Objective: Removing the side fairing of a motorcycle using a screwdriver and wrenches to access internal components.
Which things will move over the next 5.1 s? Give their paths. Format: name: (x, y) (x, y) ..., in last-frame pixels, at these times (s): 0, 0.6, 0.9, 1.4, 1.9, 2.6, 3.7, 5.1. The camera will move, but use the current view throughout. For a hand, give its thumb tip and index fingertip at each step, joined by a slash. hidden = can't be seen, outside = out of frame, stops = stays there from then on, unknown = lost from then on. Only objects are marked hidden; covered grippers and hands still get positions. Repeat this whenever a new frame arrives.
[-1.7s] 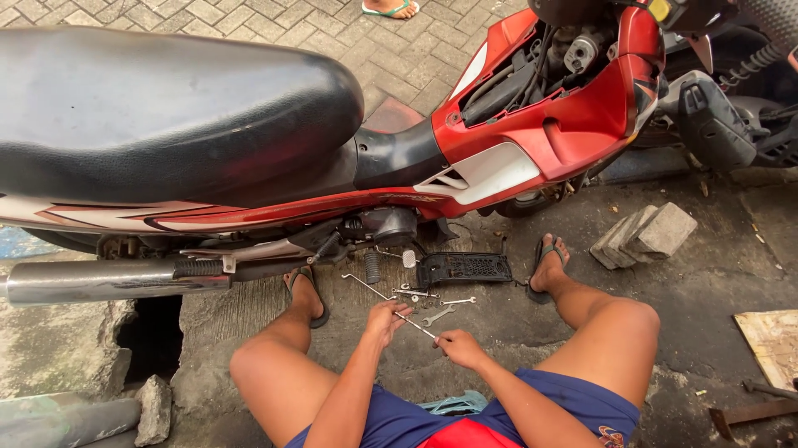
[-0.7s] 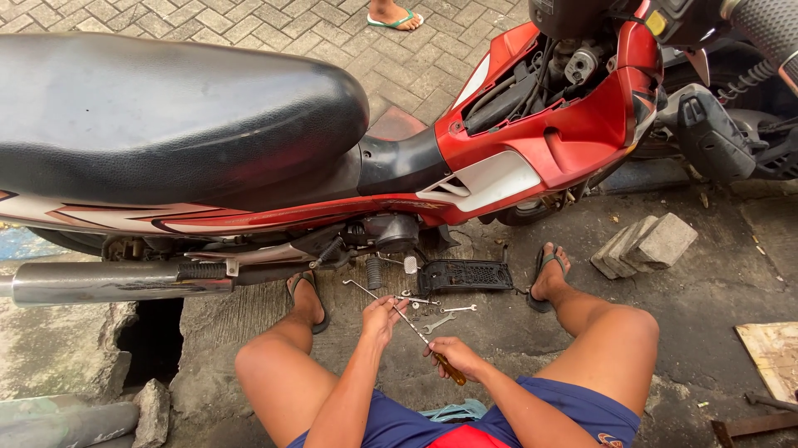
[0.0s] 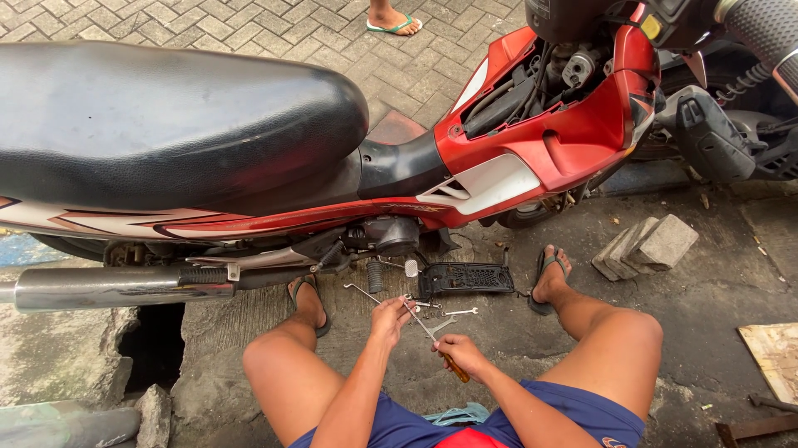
left hand: (404, 299)/(403, 298) (398, 300)/(403, 296) (396, 300)/(403, 294) (399, 298)/(405, 293) (399, 298)/(405, 294) (394, 307)/(402, 307) (403, 318)/(399, 326) (394, 285)/(392, 308)
right hand: (435, 343)/(433, 351) (436, 343)/(429, 355) (435, 344)/(428, 357) (438, 343)/(430, 356) (439, 340)/(433, 353) (441, 346)/(437, 359) (443, 346)/(441, 358) (435, 331)/(441, 332)

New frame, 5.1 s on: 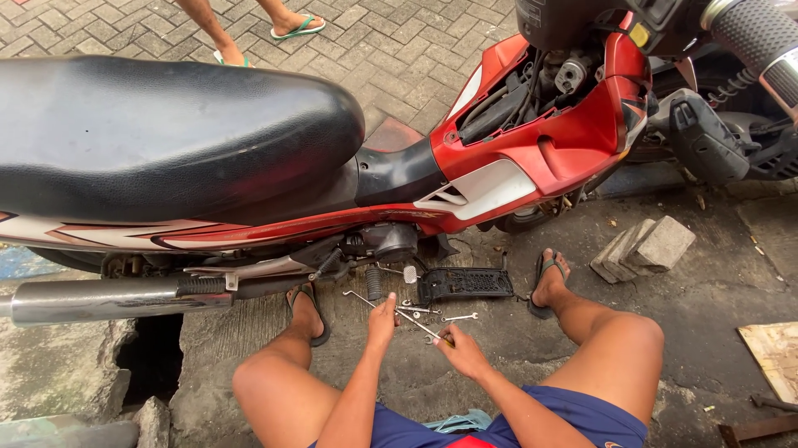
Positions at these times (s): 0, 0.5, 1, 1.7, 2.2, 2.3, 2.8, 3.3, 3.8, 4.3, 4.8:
long screwdriver with amber handle: (434, 336) (430, 337) (428, 331) (428, 332) (429, 334) (429, 335) (430, 329) (434, 293) (419, 302) (485, 326) (443, 344)
left hand: (393, 293)/(391, 317) (385, 295)/(379, 319) (390, 291)/(385, 313) (390, 291)/(381, 312) (393, 293)/(398, 310) (390, 292)/(391, 314) (398, 293)/(389, 310) (390, 263)/(395, 258) (404, 271)/(415, 274) (424, 325)/(418, 328) (436, 340)/(428, 344)
right hand: (434, 340)/(440, 340) (426, 343)/(435, 338) (434, 335)/(436, 340) (431, 337)/(436, 338) (428, 340)/(432, 338) (429, 337)/(433, 341) (427, 332)/(429, 329) (439, 310)/(438, 293) (428, 321)/(427, 316) (495, 332)/(500, 336) (446, 343)/(452, 356)

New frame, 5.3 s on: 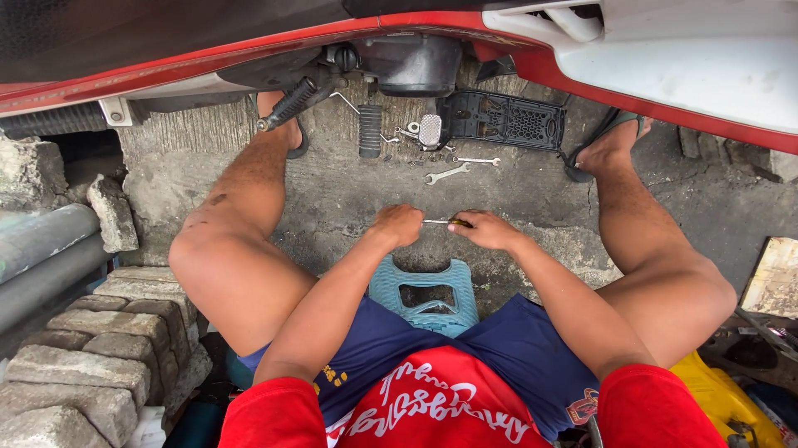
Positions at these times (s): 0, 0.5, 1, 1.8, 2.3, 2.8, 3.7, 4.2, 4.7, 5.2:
long screwdriver with amber handle: (445, 221) (442, 222) (443, 215) (396, 233) (398, 230) (392, 232) (391, 234) hidden hidden hidden
left hand: (421, 224)/(414, 229) (413, 225)/(415, 222) (439, 211)/(447, 192) (416, 238)/(405, 241) (413, 239)/(404, 242) (404, 237)/(397, 239) (402, 241)/(395, 243) (398, 241)/(392, 245) (390, 248)/(389, 250) (391, 248)/(389, 250)
right hand: (448, 228)/(454, 227) (451, 225)/(453, 227) (448, 225)/(438, 221) (444, 195)/(449, 188) (403, 176)/(403, 155) (387, 163)/(391, 143) (377, 135)/(384, 136) (376, 110)/(384, 112) (413, 134)/(420, 136) (409, 158)/(416, 161)

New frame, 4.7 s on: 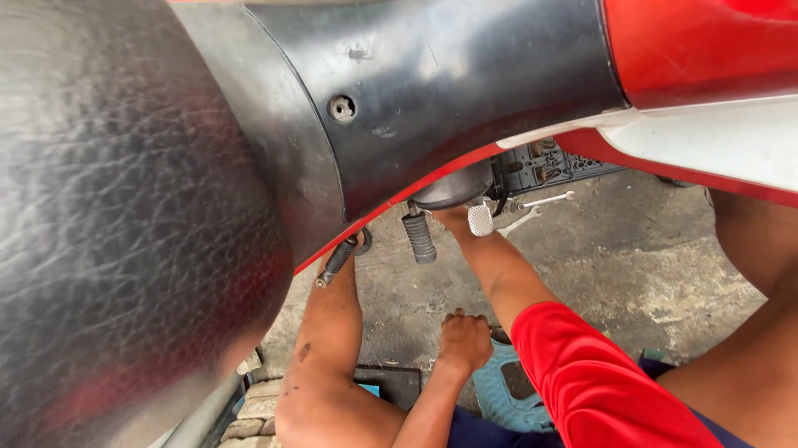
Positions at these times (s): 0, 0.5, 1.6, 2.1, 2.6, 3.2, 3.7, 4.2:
left hand: (478, 336)/(477, 337) (478, 337)/(477, 336) (434, 291)/(438, 293) (425, 286)/(439, 287) (429, 292)/(443, 289) (440, 293)/(452, 290) (443, 296)/(454, 293) (442, 283)/(450, 280)
right hand: (466, 210)/(474, 209) (469, 236)/(478, 235) (475, 259)/(476, 259) (495, 266)/(495, 261) (456, 247)/(447, 226) (457, 247)/(456, 226) (460, 244)/(456, 226) (476, 278)/(462, 253)

